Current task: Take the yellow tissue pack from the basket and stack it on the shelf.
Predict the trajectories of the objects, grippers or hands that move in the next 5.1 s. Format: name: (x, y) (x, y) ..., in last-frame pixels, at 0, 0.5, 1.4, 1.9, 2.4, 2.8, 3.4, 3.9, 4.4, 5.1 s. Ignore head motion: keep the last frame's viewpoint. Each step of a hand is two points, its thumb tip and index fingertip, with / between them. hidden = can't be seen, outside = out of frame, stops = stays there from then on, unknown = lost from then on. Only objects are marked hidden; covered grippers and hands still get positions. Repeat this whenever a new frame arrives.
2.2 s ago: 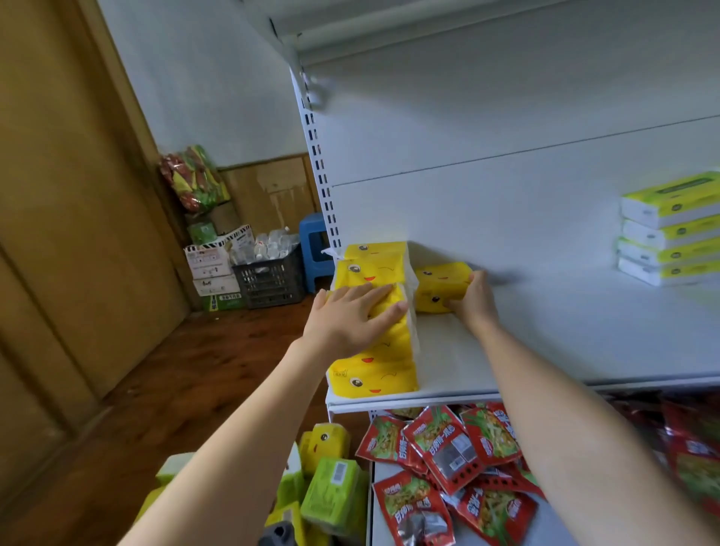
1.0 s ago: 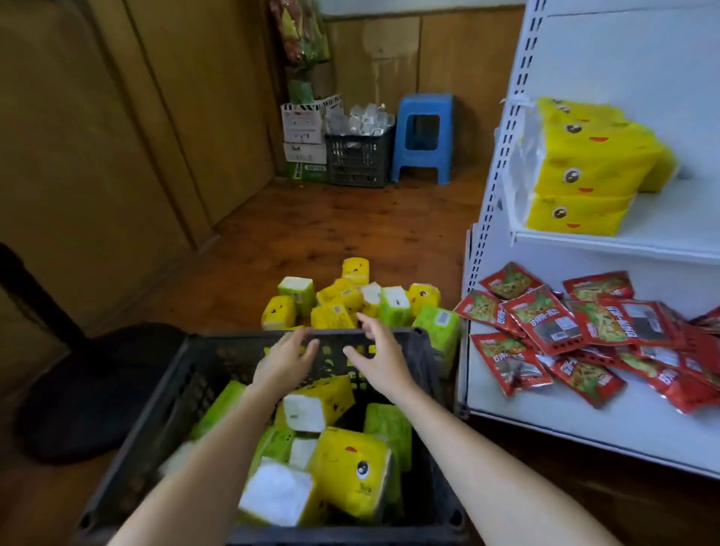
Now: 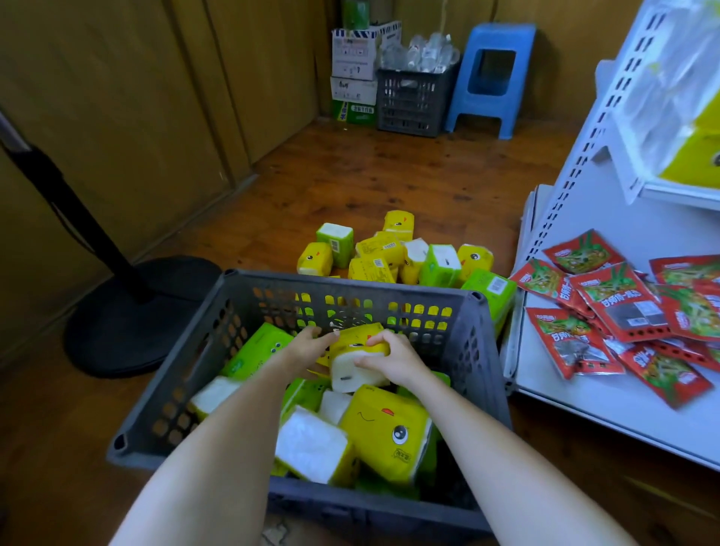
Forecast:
yellow tissue pack: (358, 356) (335, 327) (371, 260) outside outside outside outside outside stops
left hand: (340, 332)/(324, 331) (319, 320)/(316, 317) (342, 249)/(352, 235) outside outside outside outside outside (352, 284)/(334, 262) (377, 400)/(374, 351)
right hand: (352, 358)/(365, 344) (348, 316)/(361, 297) (378, 252)/(412, 215) outside outside outside outside outside (400, 323)/(401, 289) (397, 413)/(393, 384)

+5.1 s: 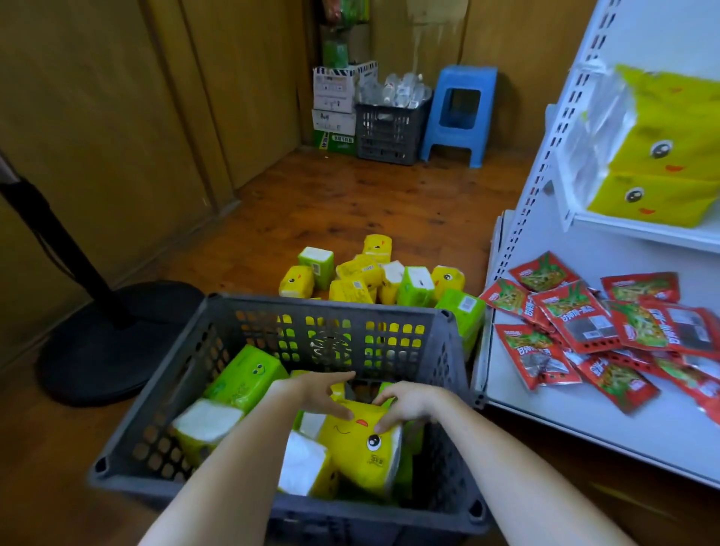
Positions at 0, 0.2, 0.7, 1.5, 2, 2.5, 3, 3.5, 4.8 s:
yellow tissue pack: (362, 445) (362, 407) (360, 354) (378, 311) (398, 276) (536, 59) outside outside outside
left hand: (355, 415)/(352, 368) (365, 399)/(359, 349) (373, 377)/(354, 319) (356, 301)/(357, 278) (392, 266)/(368, 227) (484, 67)/outside outside outside/(714, 114) (364, 283)/(358, 251)
right hand: (373, 427)/(370, 400) (376, 396)/(375, 369) (374, 367)/(395, 330) (393, 318)/(403, 266) (413, 283)/(420, 261) (530, 86)/(557, 19) outside outside (388, 327)/(385, 290)

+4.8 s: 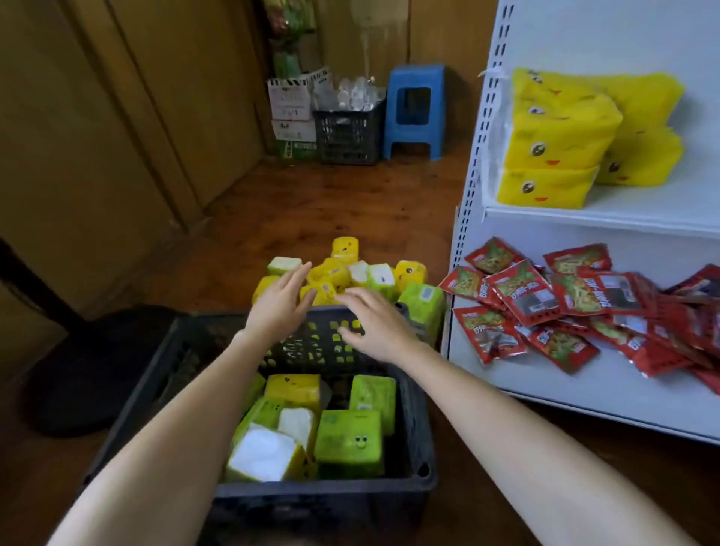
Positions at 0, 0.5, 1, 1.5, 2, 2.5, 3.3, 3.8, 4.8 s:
yellow tissue pack: (266, 455) (266, 455) (274, 444) (295, 334) (298, 315) (345, 172) (707, 75) (652, 109) (666, 103)
left hand: (315, 287)/(308, 259) (266, 388)/(261, 368) (274, 411)/(272, 423) (255, 321)/(261, 310) (265, 296)/(266, 283) (315, 188)/(310, 165) (585, 141)/(573, 104) (585, 142)/(572, 107) (381, 158)/(361, 128)
right hand: (339, 324)/(335, 291) (301, 388)/(302, 360) (304, 378)/(302, 354) (317, 342)/(322, 317) (320, 309)/(332, 292) (356, 183)/(370, 150) (711, 90)/outside (647, 121)/(689, 101) (406, 114)/(422, 71)

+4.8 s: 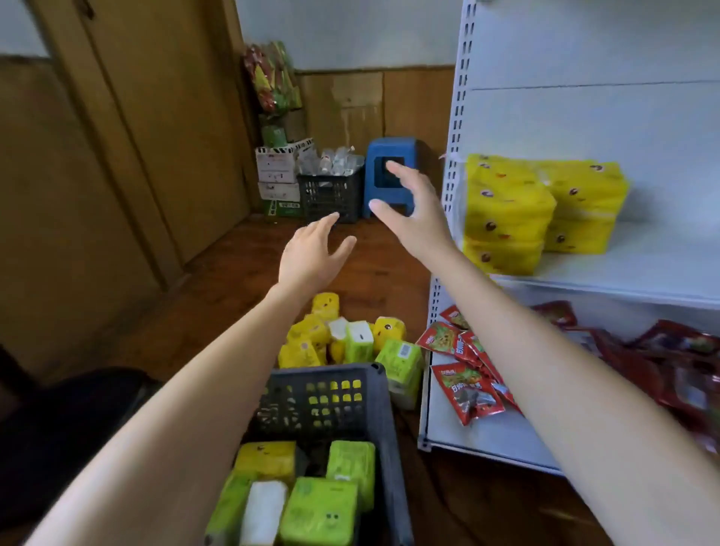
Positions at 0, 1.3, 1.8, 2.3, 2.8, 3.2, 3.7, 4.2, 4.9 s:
yellow tissue pack: (267, 462) (266, 461) (267, 445) (243, 388) (270, 313) (328, 196) (585, 132) (580, 249) (561, 257)
left hand: (352, 232)/(334, 206) (241, 439)/(242, 421) (236, 439)/(231, 419) (210, 382)/(219, 385) (235, 310)/(220, 280) (291, 180)/(289, 156) (526, 126)/(522, 110) (532, 180)/(528, 209) (459, 193)/(462, 184)
right hand: (371, 198)/(385, 163) (281, 469)/(288, 454) (286, 440)/(285, 424) (264, 384)/(261, 357) (284, 308)/(303, 277) (340, 196)/(354, 171) (591, 154)/(625, 114) (598, 258)/(612, 233) (565, 198)/(588, 154)

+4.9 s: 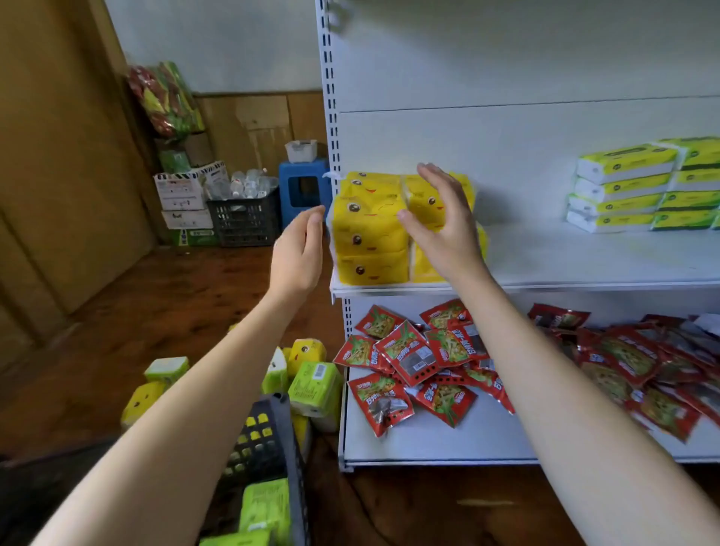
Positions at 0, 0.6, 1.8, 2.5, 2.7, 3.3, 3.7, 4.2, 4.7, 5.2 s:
yellow tissue pack: outside outside (150, 538) (138, 488) (139, 480) (125, 455) (121, 421) (125, 411) (118, 417) (113, 364)
left hand: (313, 213)/(321, 203) (81, 439)/(91, 437) (112, 502)/(116, 492) (109, 471)/(124, 448) (102, 463)/(116, 450) (85, 447)/(99, 428) (85, 409)/(66, 394) (101, 407)/(113, 393) (116, 406)/(100, 372) (67, 360)/(78, 338)
right hand: (401, 210)/(416, 170) (163, 481)/(174, 441) (143, 545)/(157, 462) (106, 496)/(139, 423) (109, 488)/(141, 420) (128, 471)/(153, 413) (135, 426)/(168, 383) (120, 415)/(143, 372) (114, 421)/(148, 367) (123, 380)/(155, 328)

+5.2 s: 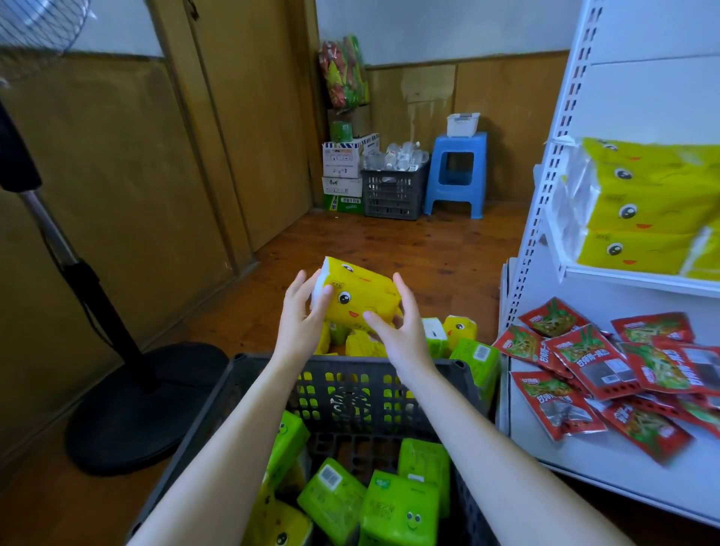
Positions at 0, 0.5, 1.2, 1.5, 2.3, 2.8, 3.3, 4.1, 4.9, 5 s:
yellow tissue pack: (358, 295) (534, 119) outside outside hidden hidden hidden hidden hidden hidden
yellow tissue pack: (259, 500) (259, 500) (259, 500) (259, 500) (259, 500) (230, 501) (247, 492) (377, 341) stops
left hand: (331, 283)/(331, 267) (482, 129)/(462, 97) outside/(669, 191) (706, 155)/(682, 170) (291, 338)/(286, 333) (247, 438)/(243, 439) (250, 417)/(251, 417) (375, 379)/(355, 319) (383, 334)/(361, 295) (387, 340)/(368, 299)
right hand: (363, 311)/(389, 271) (548, 127)/(581, 87) outside outside (340, 383)/(346, 351) (246, 510)/(252, 461) (249, 507)/(259, 456) (407, 339)/(404, 340) (369, 352)/(399, 301) (367, 352)/(394, 294)

